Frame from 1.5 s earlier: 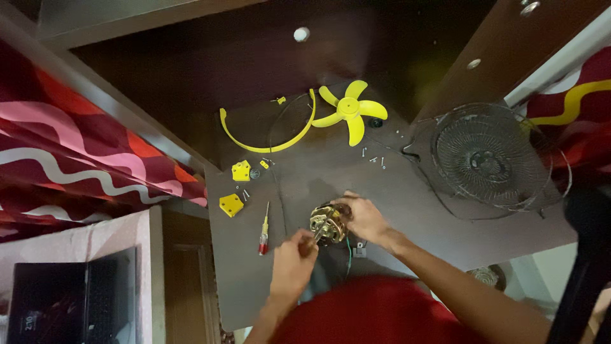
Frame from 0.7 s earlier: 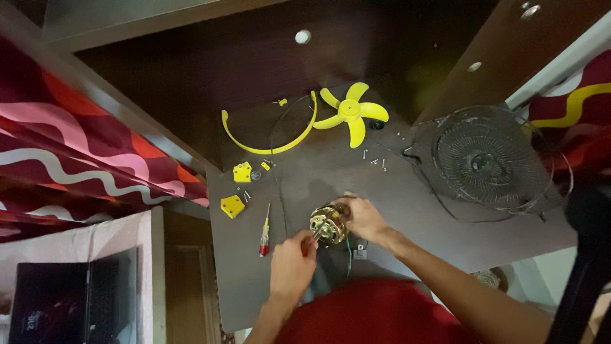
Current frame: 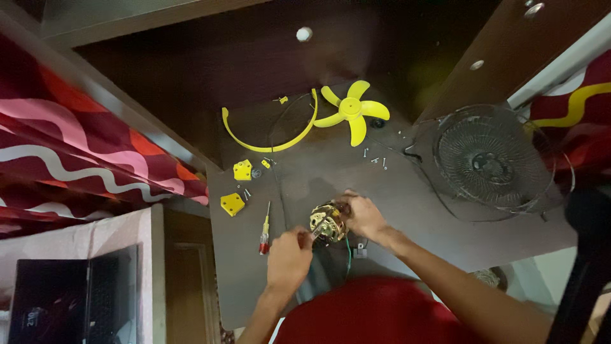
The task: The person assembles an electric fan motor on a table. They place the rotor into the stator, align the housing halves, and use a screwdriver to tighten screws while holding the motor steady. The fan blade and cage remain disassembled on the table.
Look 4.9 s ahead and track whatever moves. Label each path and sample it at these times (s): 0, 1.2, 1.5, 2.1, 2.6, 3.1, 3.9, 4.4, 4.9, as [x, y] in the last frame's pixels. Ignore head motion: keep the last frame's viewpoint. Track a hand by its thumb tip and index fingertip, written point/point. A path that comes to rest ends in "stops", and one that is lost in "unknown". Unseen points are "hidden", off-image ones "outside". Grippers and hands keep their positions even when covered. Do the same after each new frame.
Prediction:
red-handled screwdriver: [306, 241] [306, 244] [305, 243] [304, 241] [302, 241] [298, 233] [296, 225] [295, 226] [297, 221]
left hand: [310, 236]/[308, 236] [315, 247]/[304, 238] [310, 238]/[307, 237] [308, 237]/[307, 239] [313, 240]/[307, 232] [308, 234]/[303, 224] [306, 227]/[299, 216] [305, 223]/[300, 225] [302, 215]/[293, 207]

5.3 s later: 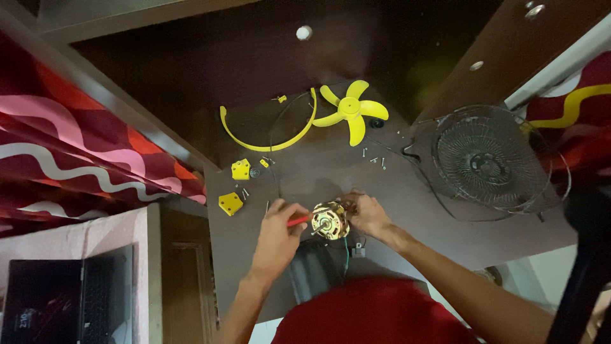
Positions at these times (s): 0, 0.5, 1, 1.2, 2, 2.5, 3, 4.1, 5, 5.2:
left hand: [303, 225]/[304, 215] [299, 216]/[286, 212] [311, 228]/[301, 215] [305, 220]/[293, 211] [310, 221]/[297, 206] [308, 222]/[302, 214] [298, 215]/[293, 207] [308, 217]/[300, 215] [304, 230]/[304, 217] [305, 223]/[289, 205]

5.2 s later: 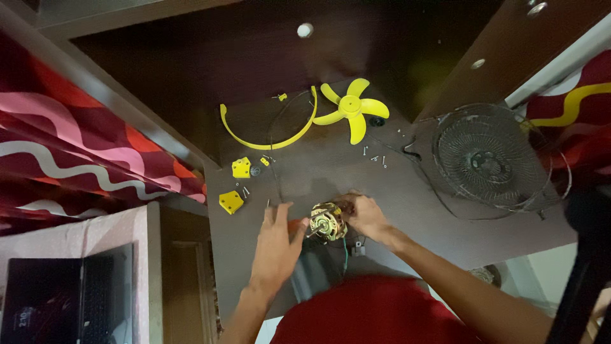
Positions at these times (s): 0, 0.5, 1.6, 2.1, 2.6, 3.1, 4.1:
left hand: [305, 221]/[289, 204] [298, 227]/[298, 216] [297, 231]/[288, 221] [293, 228]/[290, 232] [299, 226]/[287, 221] [301, 231]/[302, 221] [302, 217]/[295, 207]

